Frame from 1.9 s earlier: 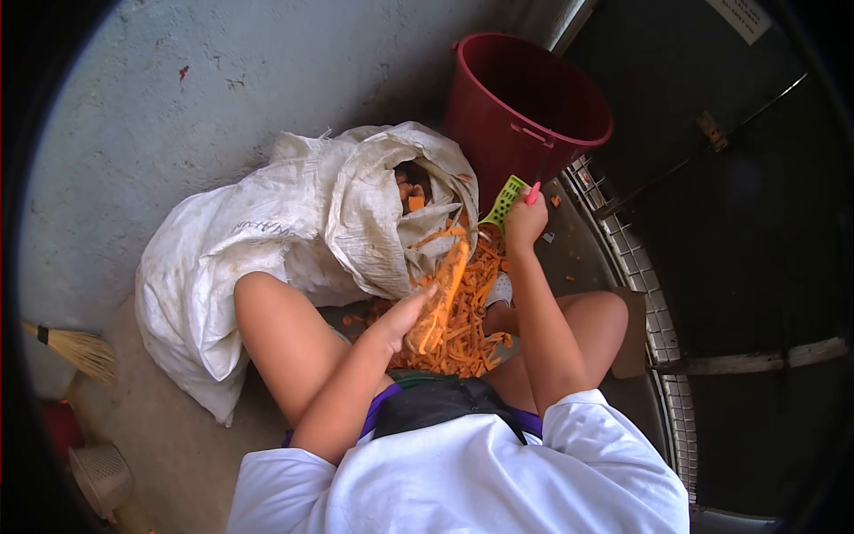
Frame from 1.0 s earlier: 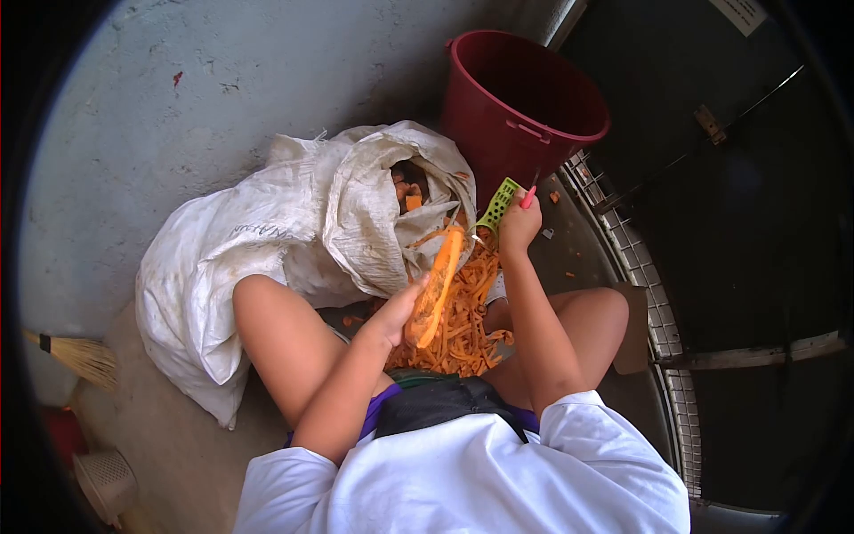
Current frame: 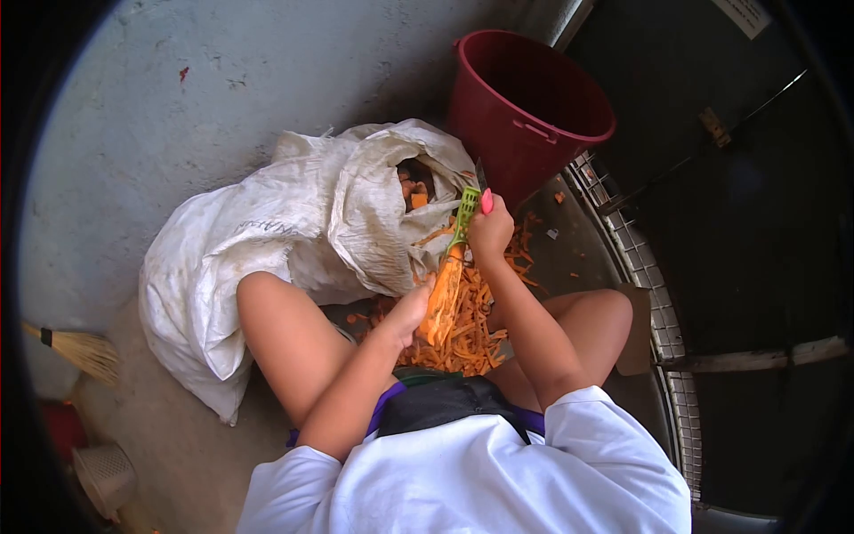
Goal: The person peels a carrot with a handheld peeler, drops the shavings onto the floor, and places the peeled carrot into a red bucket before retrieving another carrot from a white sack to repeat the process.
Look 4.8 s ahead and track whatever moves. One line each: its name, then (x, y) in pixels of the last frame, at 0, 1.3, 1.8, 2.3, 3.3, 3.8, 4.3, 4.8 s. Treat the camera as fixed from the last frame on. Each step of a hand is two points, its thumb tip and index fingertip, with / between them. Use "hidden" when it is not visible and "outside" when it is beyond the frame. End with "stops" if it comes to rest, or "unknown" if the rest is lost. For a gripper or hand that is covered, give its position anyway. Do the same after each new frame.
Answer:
large orange carrot: (443, 294) (420, 294) (446, 285) (426, 275) (436, 283) (429, 266) (443, 283) (424, 277)
green handheld peeler: (464, 218) (419, 253) (500, 194) (477, 249) (470, 291) (458, 297) (470, 286) hidden
small pink-handled knife: (486, 195) (437, 224) (526, 179) (502, 223) (472, 266) (469, 252) (477, 241) (443, 274)
left hand: (433, 275)/(455, 290) (415, 261)/(434, 271) (433, 276)/(448, 285) (441, 287)/(432, 275) (453, 296)/(445, 283) (390, 259)/(424, 247) (452, 303)/(447, 296) (438, 292)/(433, 293)
right hand: (483, 200)/(484, 205) (443, 232)/(446, 233) (521, 178)/(519, 185) (489, 220)/(490, 229) (465, 275)/(470, 279) (453, 255)/(438, 261) (466, 250)/(464, 247) (460, 280)/(464, 277)

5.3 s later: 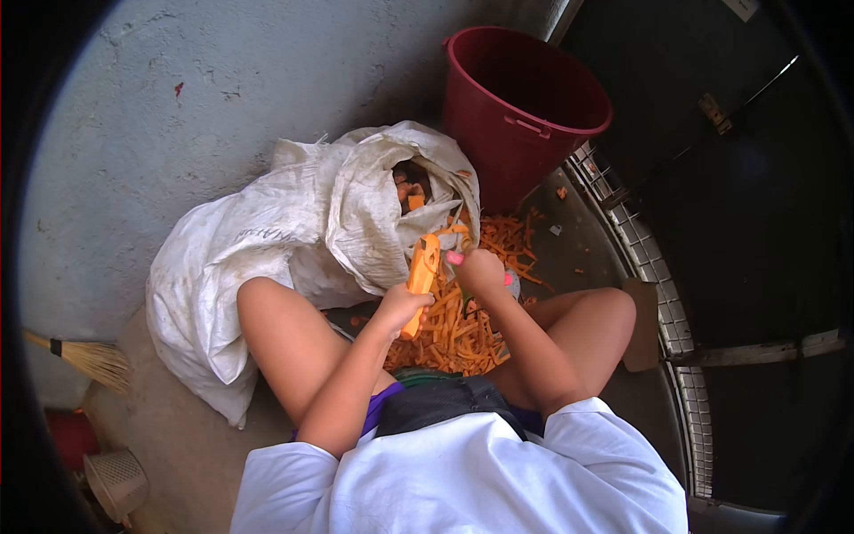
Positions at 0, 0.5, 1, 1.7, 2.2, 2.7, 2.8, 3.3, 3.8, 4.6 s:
large orange carrot: (420, 282) (421, 281) (439, 309) (413, 280) (425, 287) (419, 283) (416, 285) (419, 304) (424, 309) (425, 299)
green handheld peeler: hidden hidden (502, 266) (450, 305) (491, 277) (455, 293) (456, 292) (460, 303) (467, 301) (474, 299)
small pink-handled knife: (452, 258) (451, 259) (511, 241) (432, 275) (497, 249) (448, 258) (449, 264) (459, 281) (463, 277) (467, 272)
left hand: (432, 300)/(429, 296) (428, 303)/(422, 298) (443, 336)/(441, 328) (427, 295)/(422, 294) (436, 309)/(432, 303) (438, 295)/(432, 284) (435, 292)/(429, 285) (438, 319)/(438, 311) (442, 328)/(439, 324) (437, 302)/(435, 283)
right hand: (463, 262)/(469, 262) (462, 266)/(468, 263) (505, 248)/(508, 257) (449, 281)/(454, 278) (496, 260)/(501, 268) (448, 267)/(451, 263) (452, 270)/(453, 264) (452, 284)/(455, 276) unknown

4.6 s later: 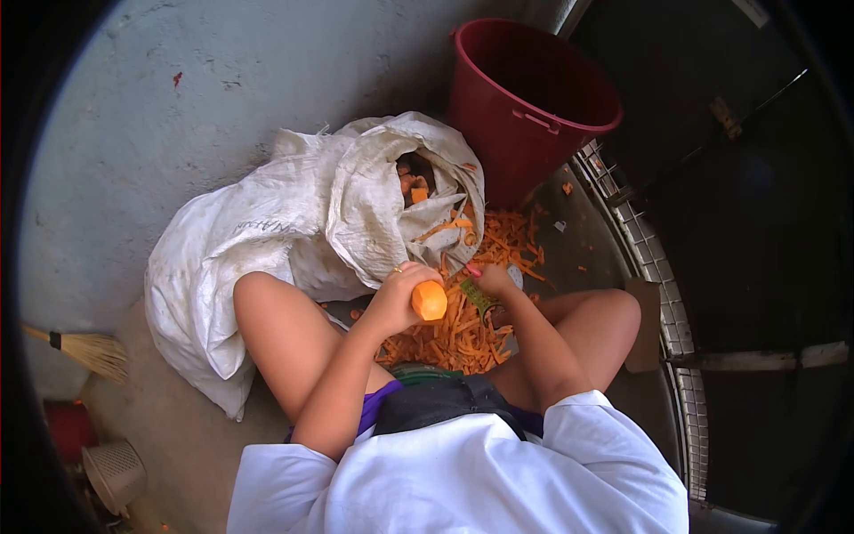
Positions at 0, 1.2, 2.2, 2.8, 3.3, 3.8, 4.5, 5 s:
large orange carrot: (427, 298) (451, 209) hidden hidden hidden hidden hidden hidden
left hand: (439, 301)/(437, 282) (450, 232)/(468, 213) (182, 248)/(181, 222) (267, 295)/(264, 288) (194, 244)/(209, 256) (232, 275)/(229, 273) (238, 271)/(233, 269) (193, 214)/(211, 210)

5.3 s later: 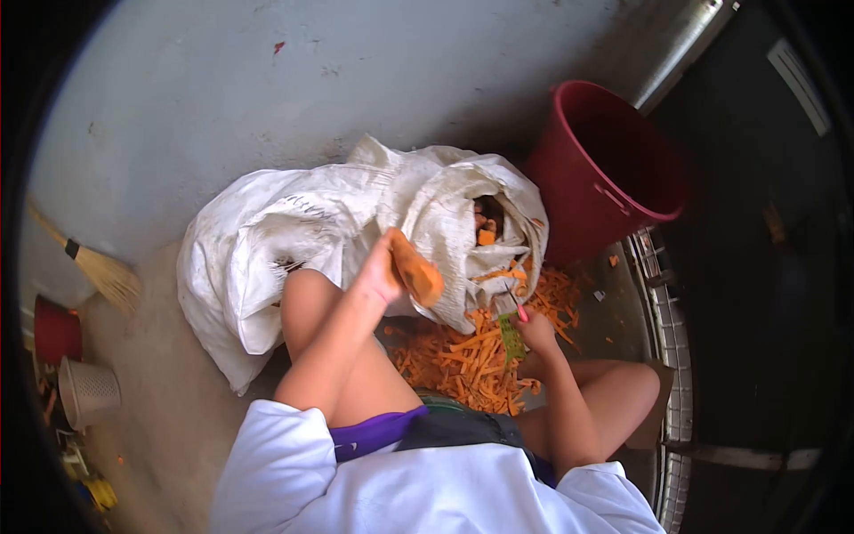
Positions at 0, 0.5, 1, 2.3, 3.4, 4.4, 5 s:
tapered orange carrot: (415, 268) (482, 346) (487, 359) (486, 355) (491, 335) (482, 354) (489, 328)
green handheld peeler: (511, 338) (535, 316) (501, 326) (501, 321) (538, 304) (495, 321) (543, 299)
small pink-handled knife: (520, 311) (569, 299) (533, 311) (533, 304) (578, 296) (528, 304) (580, 292)
left hand: (386, 226)/(407, 240) (487, 317)/(499, 328) (491, 328)/(505, 339) (495, 325)/(506, 341) (491, 317)/(503, 332) (490, 314)/(506, 324) (486, 310)/(500, 325)
right hand: (514, 319)/(519, 318) (552, 294)/(543, 304) (523, 303)/(512, 308) (526, 301)/(524, 303) (568, 285)/(557, 297) (517, 302)/(516, 307) (571, 282)/(560, 292)

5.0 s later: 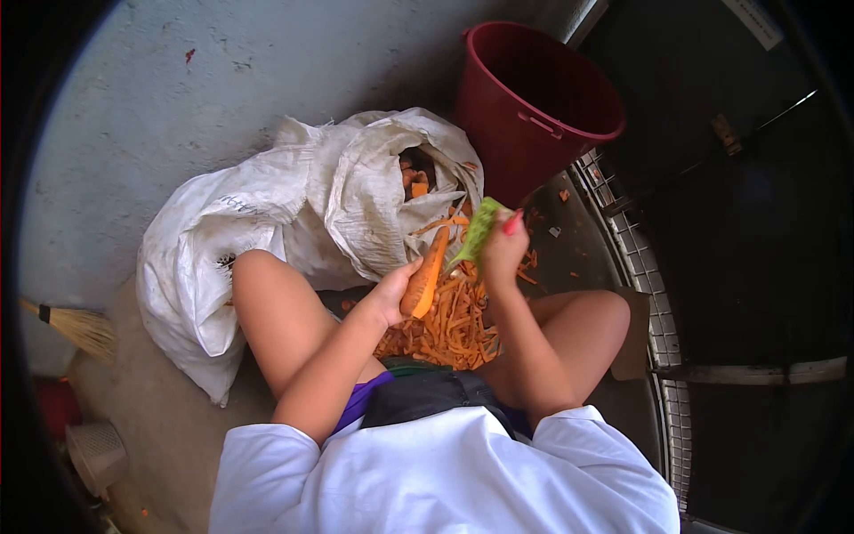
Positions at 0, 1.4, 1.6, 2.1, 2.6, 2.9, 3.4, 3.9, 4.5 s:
tapered orange carrot: (427, 275) (427, 291) (426, 290) (425, 287) (430, 289) (429, 294) (439, 288) (426, 296) (443, 287)
green handheld peeler: (476, 234) (433, 254) (434, 252) (436, 251) (442, 249) (435, 254) (525, 228) (432, 256) (532, 224)
small pink-handled knife: (515, 219) (463, 231) (465, 230) (470, 234) (474, 233) (466, 233) (562, 227) (465, 237) (564, 219)
left hand: (420, 257)/(438, 270) (427, 253)/(444, 262) (426, 254)/(443, 264) (425, 250)/(444, 258) (425, 250)/(445, 263) (430, 259)/(446, 275) (431, 268)/(451, 288) (422, 259)/(439, 267) (434, 269)/(451, 286)
right hand: (502, 211)/(493, 223) (450, 230)/(451, 233) (452, 225)/(451, 232) (459, 224)/(453, 232) (463, 223)/(458, 232) (452, 225)/(453, 238) (551, 216)/(541, 218) (452, 230)/(450, 236) (556, 213)/(549, 216)

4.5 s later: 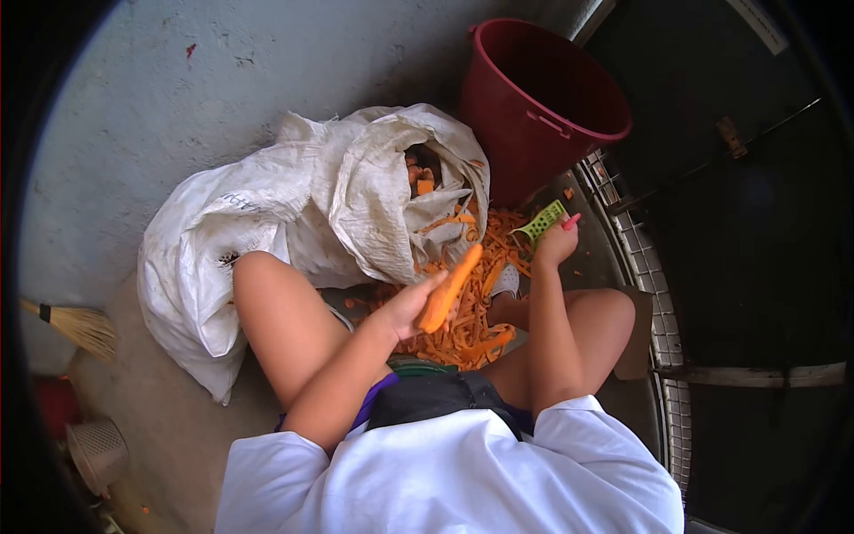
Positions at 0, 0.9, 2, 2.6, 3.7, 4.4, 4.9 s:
tapered orange carrot: (451, 288) (439, 286) (455, 303) (436, 304) (431, 302) (452, 296) (437, 259)
green handheld peeler: (540, 224) (495, 230) (506, 222) (440, 267) (436, 265) (521, 229) (463, 275)
small pink-handled knife: (572, 220) (534, 219) (541, 212) (471, 241) (468, 240) (553, 222) (465, 248)
left hand: (442, 270)/(459, 288) (436, 264)/(452, 281) (447, 283)/(462, 305) (435, 262)/(453, 268) (424, 257)/(446, 260) (451, 280)/(460, 299) (443, 272)/(429, 266)
right hand: (565, 213)/(558, 217) (520, 212)/(509, 221) (532, 208)/(527, 214) (460, 246)/(460, 243) (457, 237)/(455, 243) (544, 216)/(538, 223) (470, 255)/(473, 253)

